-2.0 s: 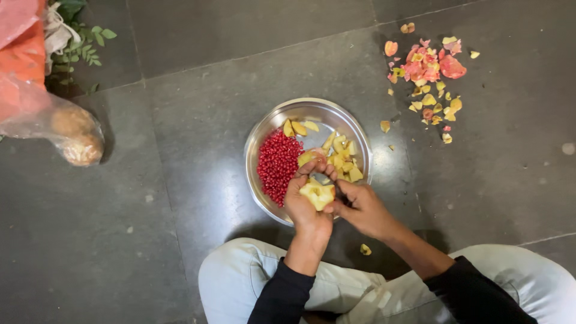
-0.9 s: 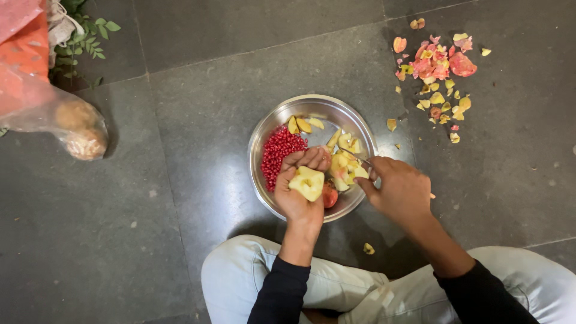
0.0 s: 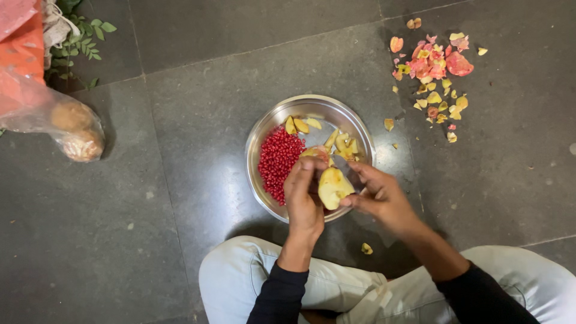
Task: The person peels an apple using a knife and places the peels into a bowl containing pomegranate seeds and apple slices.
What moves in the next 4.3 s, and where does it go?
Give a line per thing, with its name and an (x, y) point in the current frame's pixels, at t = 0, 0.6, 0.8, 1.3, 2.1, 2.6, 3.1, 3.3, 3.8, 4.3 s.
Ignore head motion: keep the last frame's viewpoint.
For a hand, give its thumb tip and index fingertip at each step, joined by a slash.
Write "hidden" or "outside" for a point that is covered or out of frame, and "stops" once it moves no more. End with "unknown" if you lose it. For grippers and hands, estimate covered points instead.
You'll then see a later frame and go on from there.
knife with orange handle: (360, 186) (387, 163) (382, 160) (383, 160) (365, 186) (337, 187) (340, 198) (341, 197) (347, 199) (354, 196)
peeled pale yellow apple: (334, 188) (362, 186) (360, 185) (355, 183) (348, 176) (330, 167) (317, 169) (318, 167) (321, 165) (311, 155)
left hand: (304, 164)/(320, 168) (350, 208)/(356, 160) (346, 201)/(353, 166) (347, 208)/(349, 159) (345, 200)/(341, 156) (329, 184)/(322, 154) (327, 178)/(317, 154) (330, 178)/(318, 152) (322, 176)/(314, 149) (320, 170)/(303, 141)
right hand: (347, 200)/(344, 166) (382, 160)/(371, 161) (383, 162)/(370, 165) (382, 168)/(377, 173) (343, 199)/(344, 179) (330, 177)/(331, 183) (331, 169)/(340, 195) (335, 165)/(342, 194) (340, 165)/(346, 196) (348, 163)/(349, 194)

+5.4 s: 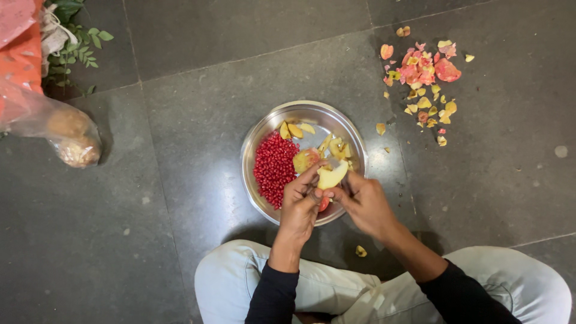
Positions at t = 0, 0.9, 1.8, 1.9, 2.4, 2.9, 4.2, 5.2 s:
knife with orange handle: (347, 183) (335, 189) (368, 183) (366, 186) (358, 184) (354, 185) (343, 192) (329, 205)
peeled pale yellow apple: (332, 176) (301, 164) (328, 187) (328, 187) (327, 181) (329, 180) (325, 176) (313, 194)
left hand: (324, 189)/(325, 162) (308, 179)/(292, 153) (327, 194)/(324, 169) (328, 192)/(322, 169) (322, 192)/(320, 165) (321, 189)/(322, 167) (319, 187)/(312, 165) (272, 181)/(326, 175)
right hand: (327, 190)/(330, 180) (332, 180)/(341, 208) (349, 202)/(358, 174) (346, 206)/(359, 178) (337, 205)/(359, 188) (337, 196)/(358, 194) (335, 185)/(334, 195) (322, 207)/(326, 221)

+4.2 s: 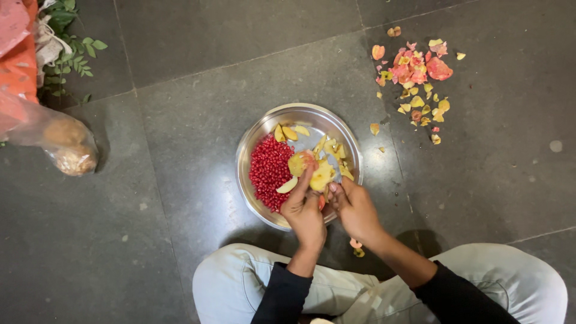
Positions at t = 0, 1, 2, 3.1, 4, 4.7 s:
knife with orange handle: (340, 193) (327, 206) (329, 224) (372, 194) (366, 186) (348, 192)
peeled pale yellow apple: (321, 176) (310, 195) (311, 194) (338, 184) (324, 192) (322, 208)
left hand: (316, 187)/(308, 166) (268, 183)/(322, 175) (260, 185)/(321, 180) (321, 182)/(327, 170) (323, 185)/(324, 182) (323, 187)/(323, 188)
right hand: (332, 185)/(331, 196) (319, 208)/(324, 221) (316, 217)/(327, 231) (356, 177)/(346, 179) (343, 197)/(349, 181) (328, 196)/(339, 199)

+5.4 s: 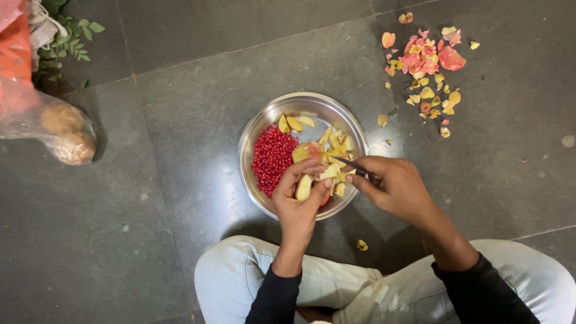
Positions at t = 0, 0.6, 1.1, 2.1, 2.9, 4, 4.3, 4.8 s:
knife with orange handle: (367, 173) (372, 171) (360, 175) (355, 182) (353, 183) (375, 168) (372, 168) (368, 179)
peeled pale yellow apple: (305, 187) (311, 187) (313, 191) (324, 197) (323, 198) (311, 186) stops
left hand: (328, 183)/(316, 161) (333, 183)/(330, 169) (324, 175)/(321, 160) (326, 177)/(323, 172) (323, 181)/(331, 171) (326, 178)/(325, 172) (324, 176)/(322, 169) (334, 180)/(331, 173)
right hand: (349, 178)/(351, 168) (349, 184)/(348, 172) (357, 178)/(350, 170) (339, 187)/(359, 188) (333, 192)/(352, 188) (352, 174)/(352, 162) (353, 177)/(346, 163) (345, 183)/(346, 173)

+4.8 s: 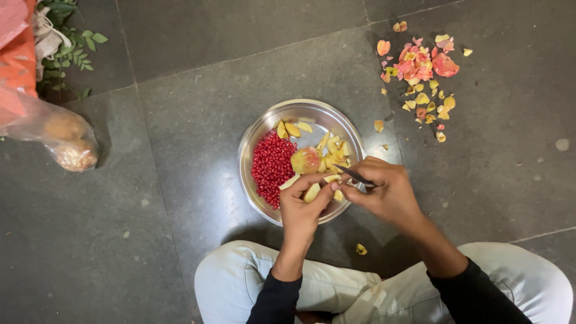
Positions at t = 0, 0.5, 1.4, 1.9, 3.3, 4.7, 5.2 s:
knife with orange handle: (367, 183) (365, 187) (437, 140) (398, 167) (370, 165) (331, 196) (327, 203)
peeled pale yellow apple: (312, 193) (310, 197) (328, 196) (320, 183) (341, 179) (323, 190) (316, 195)
left hand: (333, 185)/(331, 178) (308, 172)/(314, 171) (301, 170)/(338, 169) (286, 165)/(318, 155) (334, 185)/(336, 159) (283, 175)/(309, 159) (266, 182)/(312, 176)
right hand: (345, 187)/(346, 177) (344, 190)/(342, 180) (417, 135)/(424, 112) (371, 171)/(386, 165) (355, 169)/(353, 168) (324, 202)/(321, 197) (318, 210)/(328, 209)

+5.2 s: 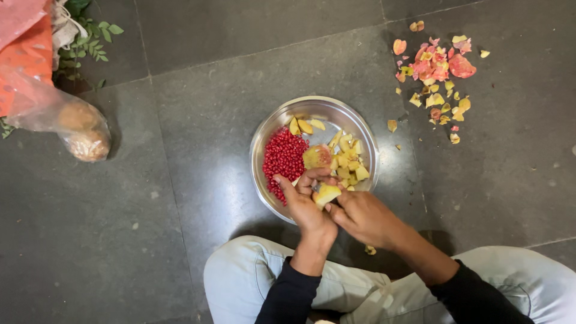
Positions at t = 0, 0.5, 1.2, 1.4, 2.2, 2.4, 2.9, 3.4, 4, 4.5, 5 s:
knife with orange handle: (337, 203) (339, 198) (381, 162) (356, 188) (375, 170) (375, 162) (389, 178) (388, 169) (377, 181) (368, 189) (391, 177)
peeled pale yellow apple: (326, 194) (328, 180) hidden hidden hidden hidden hidden hidden hidden hidden hidden
yellow-red unpeeled apple: (317, 158) (317, 158) (317, 158) (317, 158) (319, 158) (319, 162) (352, 173) (353, 188) (338, 193) (339, 198) (336, 192)
left hand: (276, 180)/(322, 175) (286, 172)/(323, 162) (266, 162)/(285, 145) (254, 162)/(274, 143) (326, 165)/(312, 144) (330, 171)/(312, 150) (367, 188)/(342, 161) (332, 165)/(357, 164) (317, 166)/(331, 172) (326, 178)/(325, 172) (303, 175)/(330, 166)
right hand: (327, 210)/(337, 209) (336, 206)/(338, 206) (371, 167)/(375, 156) (342, 200)/(340, 179) (362, 174)/(366, 152) (368, 166)/(370, 152) (365, 187)/(368, 166) (368, 173)/(366, 172) (359, 196)/(364, 171) (352, 194)/(349, 185) (378, 179)/(379, 162)

